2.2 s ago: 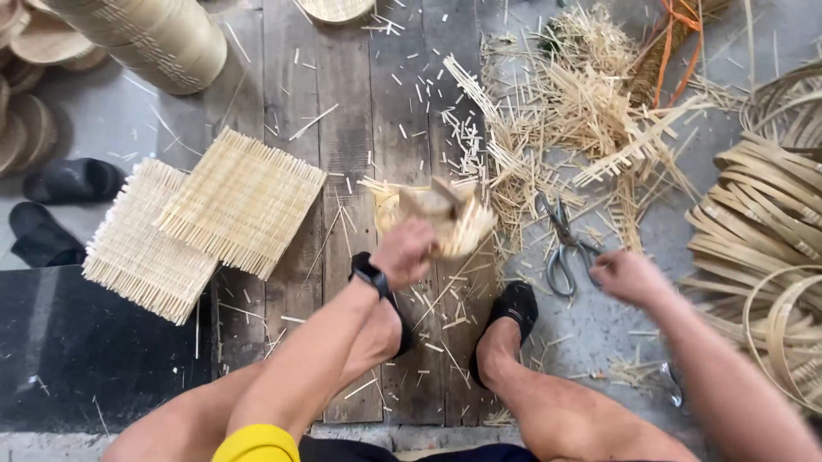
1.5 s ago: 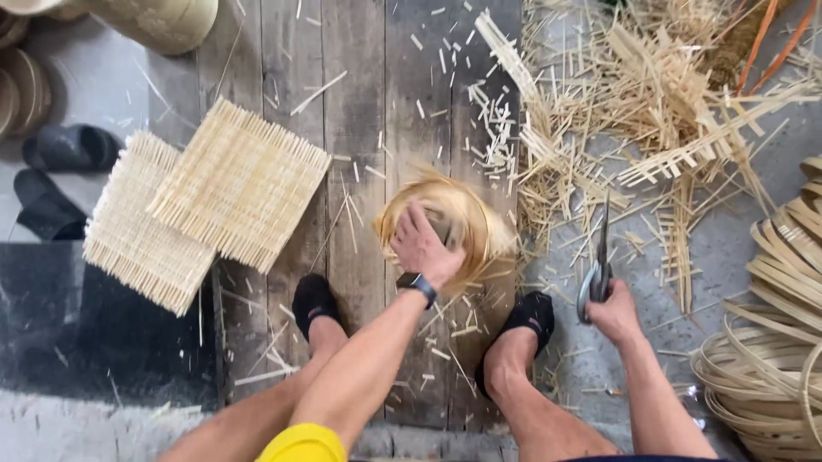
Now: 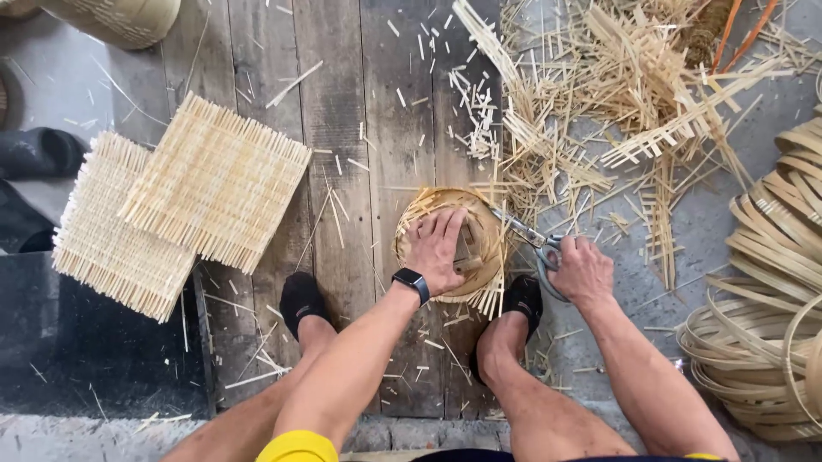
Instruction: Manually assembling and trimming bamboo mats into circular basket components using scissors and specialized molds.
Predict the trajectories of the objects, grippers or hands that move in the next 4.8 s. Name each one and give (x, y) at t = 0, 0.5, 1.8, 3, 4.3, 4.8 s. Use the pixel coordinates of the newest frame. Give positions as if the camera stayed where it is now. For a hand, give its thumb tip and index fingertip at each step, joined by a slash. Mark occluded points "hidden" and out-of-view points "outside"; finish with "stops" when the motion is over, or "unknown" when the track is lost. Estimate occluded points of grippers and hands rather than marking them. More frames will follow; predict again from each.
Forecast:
metal scissors: (537, 244) (528, 234) (524, 228) (531, 231) (516, 228) (516, 225)
left hand: (461, 276)/(461, 207) (442, 276)/(471, 216) (477, 251)/(417, 204) (448, 285)/(466, 213) (460, 289)/(449, 207) (444, 287)/(467, 215)
right hand: (550, 258)/(564, 247) (532, 242)/(555, 234) (531, 241)/(553, 228) (550, 246)/(561, 233) (524, 243)/(550, 228) (529, 238)/(550, 226)

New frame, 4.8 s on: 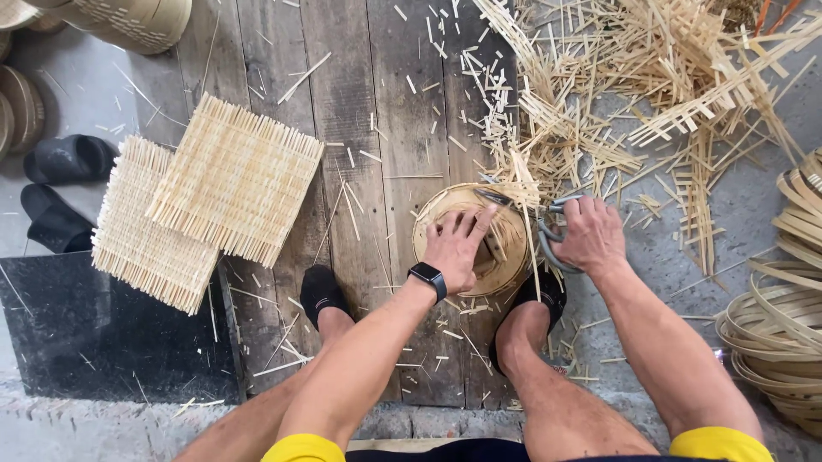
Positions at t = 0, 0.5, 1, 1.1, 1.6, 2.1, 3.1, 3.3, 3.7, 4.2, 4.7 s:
metal scissors: (539, 214) (545, 213) (540, 211) (542, 214) (643, 167) (612, 215) (606, 222) stops
round wooden mold with handle: (473, 239) (471, 239) (465, 237) (462, 238) (459, 235) (462, 241) (467, 245) (468, 251) (472, 231) (469, 231) (464, 213)
round woven bamboo tray: (473, 241) (470, 241) (464, 240) (460, 240) (458, 238) (462, 243) (468, 247) (467, 253) (472, 235) (466, 235) (454, 216)
left hand: (464, 276)/(488, 204) (501, 274)/(489, 203) (485, 288)/(495, 213) (481, 285)/(494, 213) (466, 289)/(491, 229) (441, 184)/(439, 172) (418, 220)/(413, 220) (425, 232)/(425, 231) (427, 251)/(433, 253) (439, 265)/(447, 264) (422, 257)/(411, 263)
right hand: (553, 228)/(575, 215) (566, 226)/(580, 213) (548, 227)/(573, 209) (560, 226)/(572, 213) (614, 177)/(622, 192) (591, 246)/(622, 227) (516, 247)/(525, 246) (516, 247)/(523, 247) (516, 262)/(506, 264) (508, 261)/(499, 267) (520, 244)/(525, 238)

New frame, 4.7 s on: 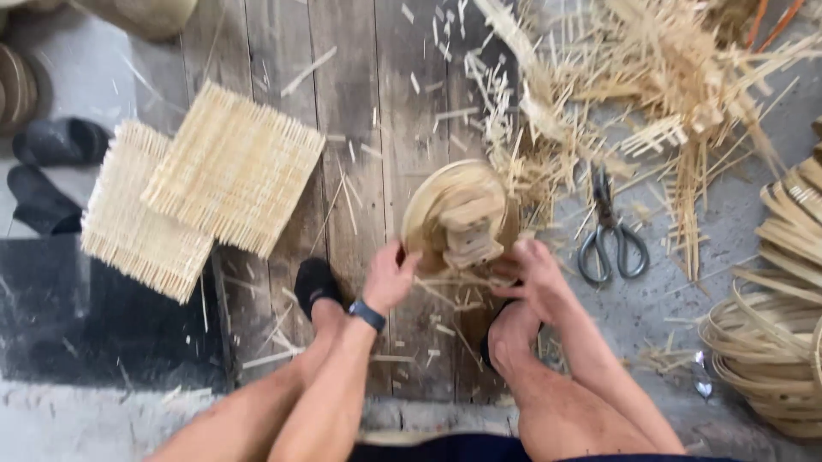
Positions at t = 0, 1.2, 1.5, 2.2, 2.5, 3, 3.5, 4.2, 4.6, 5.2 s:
round wooden mold with handle: (460, 218) (534, 267) (524, 278) (436, 222) (429, 220) (434, 218) hidden hidden hidden hidden
round woven bamboo tray: (455, 218) (450, 266) (363, 98) outside stops
square woven bamboo mat: (234, 168) (234, 168) (234, 168) (234, 168) (207, 177) (152, 121) (435, 213) (433, 204) (448, 211) (448, 211)
thin bamboo hoop: hidden hidden hidden hidden hidden hidden hidden hidden outside (748, 318)
left hand: (417, 261)/(406, 266) (395, 240)/(399, 237) (332, 154)/(337, 160) (371, 204)/(374, 200) (265, 223)/(235, 198) (161, 174)/(159, 153) (411, 292)/(417, 264) (376, 217)/(375, 211) (346, 187)/(320, 176) (578, 286)/(601, 251)
right hand: (515, 250)/(519, 244) (578, 279)/(547, 270) (572, 287)/(542, 275) (479, 248)/(471, 241) (473, 252)/(465, 248) (502, 243)/(495, 237) (497, 218)/(501, 209) (605, 220)/(622, 208) outside outside

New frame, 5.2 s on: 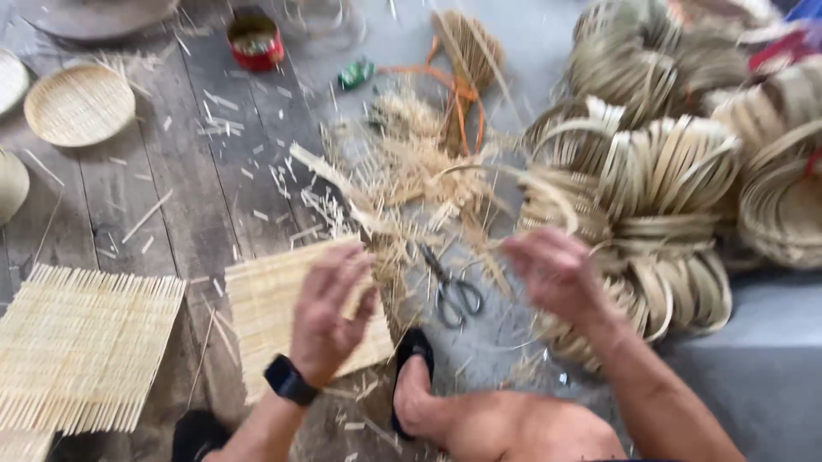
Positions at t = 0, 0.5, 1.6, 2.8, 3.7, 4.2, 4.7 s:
square woven bamboo mat: (306, 314) (306, 314) (306, 314) (306, 314) (306, 314) (306, 314) (327, 309)
thin bamboo hoop: (503, 218) (414, 442) (322, 318) (311, 298) (322, 304) (318, 311) (333, 311)
thin bamboo hoop: (525, 286) (450, 296) stops
left hand: (368, 281)/(364, 254) (306, 331)/(345, 336) (224, 298)/(237, 317) (266, 318)/(258, 315) (277, 325)/(268, 325) (270, 333)/(264, 334) (304, 270)/(304, 267)
right hand: (510, 252)/(506, 245) (352, 370)/(351, 358) (387, 241)/(373, 234) (352, 278)/(357, 265) (362, 284)/(367, 274) (359, 286)/(363, 277) (319, 382)/(303, 344)

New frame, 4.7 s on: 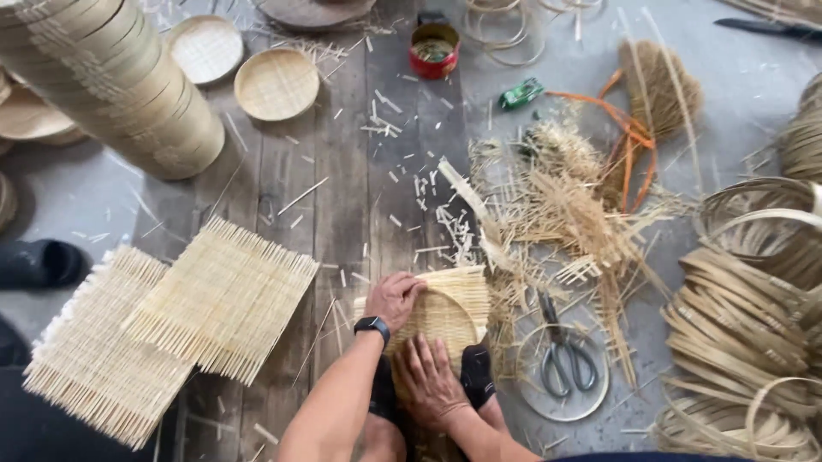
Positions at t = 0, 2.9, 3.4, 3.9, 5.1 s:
metal scissors: (559, 344) (559, 344) (542, 337) (580, 428) (492, 326)
round wooden mold with handle: hidden (400, 329) (423, 312) (418, 327) (431, 338)
square woven bamboo mat: (428, 331) (384, 324) (408, 327) (410, 342) (418, 350)
left hand: (420, 285)/(419, 282) (429, 347)/(384, 300) (439, 337)/(406, 284) (437, 346)/(397, 299) (452, 373)/(440, 306)
right hand: (399, 402)/(397, 358) (510, 356)/(528, 338) (538, 375)/(560, 355) outside/(582, 459) (505, 340)/(514, 333)

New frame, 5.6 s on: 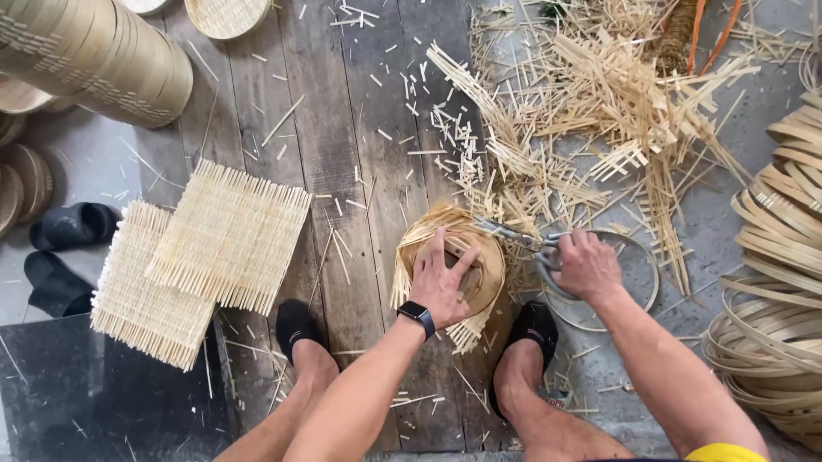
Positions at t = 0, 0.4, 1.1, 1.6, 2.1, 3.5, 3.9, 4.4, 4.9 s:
metal scissors: (533, 244) (538, 249) (523, 254) (525, 256) (521, 249) stops
round wooden mold with handle: (455, 269) (450, 268) (454, 282) (454, 289) (451, 280) (449, 279) (452, 279) (449, 281) (444, 283)
left hand: (461, 306)/(476, 251) (482, 286)/(446, 239) (479, 313)/(466, 255) (465, 330)/(479, 269) (461, 310)/(449, 248) (485, 296)/(450, 245) (479, 303)/(469, 250) (466, 317)/(478, 271) (454, 324)/(477, 282)
right hand: (541, 263)/(564, 249) (552, 266)/(570, 257) (526, 272)/(551, 250) (528, 272)/(544, 247) (545, 271)/(558, 259) (536, 270)/(556, 252) (527, 271)/(548, 250) (532, 273)/(553, 247) (534, 272)/(556, 255)

